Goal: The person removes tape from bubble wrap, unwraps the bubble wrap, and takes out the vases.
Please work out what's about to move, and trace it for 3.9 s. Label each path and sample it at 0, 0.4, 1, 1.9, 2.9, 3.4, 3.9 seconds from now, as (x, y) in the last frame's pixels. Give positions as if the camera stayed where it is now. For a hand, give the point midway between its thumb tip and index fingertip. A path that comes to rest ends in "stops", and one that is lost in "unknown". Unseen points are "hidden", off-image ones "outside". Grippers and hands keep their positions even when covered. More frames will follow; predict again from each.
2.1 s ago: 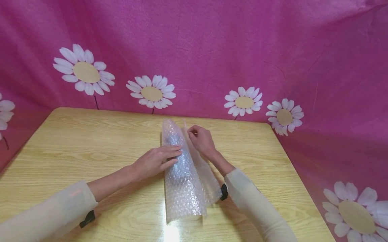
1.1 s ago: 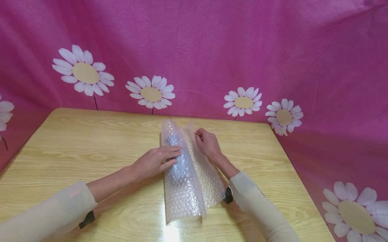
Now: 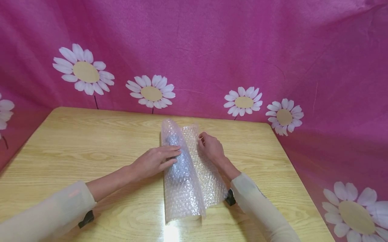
right hand: (202, 138) (204, 140) (202, 135) (184, 149) stops

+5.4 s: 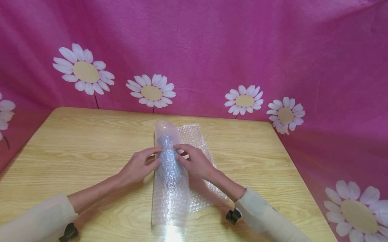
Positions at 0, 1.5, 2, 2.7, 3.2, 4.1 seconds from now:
clear bubble wrap sheet: (180, 177) (178, 178) (176, 177) (174, 178) (173, 178) (170, 179)
light blue ceramic vase: (168, 160) (166, 161) (164, 161) (162, 161) (162, 161) (156, 161)
left hand: (167, 154) (170, 153) (166, 153) (162, 154) (162, 153) (154, 153)
right hand: (178, 150) (176, 150) (171, 151) (169, 151) (171, 152) (160, 153)

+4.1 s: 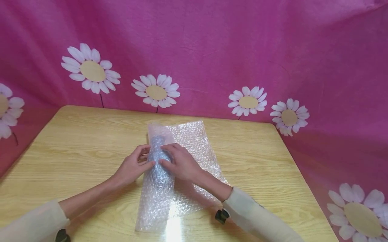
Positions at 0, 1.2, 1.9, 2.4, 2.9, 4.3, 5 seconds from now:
left hand: (158, 152) (159, 150) (163, 146) (172, 148) (172, 148) (157, 143) (146, 144)
right hand: (164, 152) (190, 161) unknown

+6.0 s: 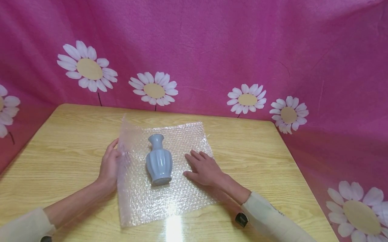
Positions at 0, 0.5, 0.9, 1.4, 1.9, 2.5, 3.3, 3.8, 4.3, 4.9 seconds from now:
left hand: (124, 144) (121, 142) (123, 143) (124, 147) (126, 149) (129, 151) (132, 153) (141, 150) (149, 146) (156, 146)

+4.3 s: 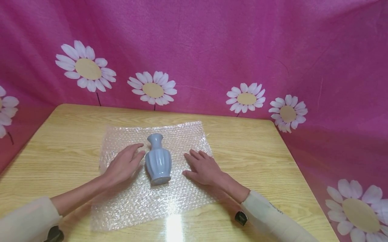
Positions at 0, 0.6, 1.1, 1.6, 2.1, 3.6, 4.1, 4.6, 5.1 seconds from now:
light blue ceramic vase: (158, 160) (158, 160) (158, 160) (158, 160) (158, 160) (162, 163) (162, 165) stops
left hand: (148, 145) (155, 146) (158, 146) (164, 148) (166, 151) (169, 156) (169, 158) stops

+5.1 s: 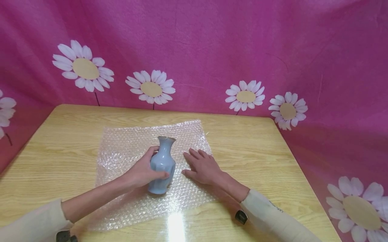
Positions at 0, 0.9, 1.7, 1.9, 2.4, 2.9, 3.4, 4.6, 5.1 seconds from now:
light blue ceramic vase: (162, 166) (153, 153) (139, 136) (136, 133) (128, 125) (123, 120) (115, 115) (98, 110) (96, 111)
left hand: (170, 160) (159, 146) (145, 131) (142, 127) (134, 120) (129, 115) (122, 111) (105, 107) (103, 108)

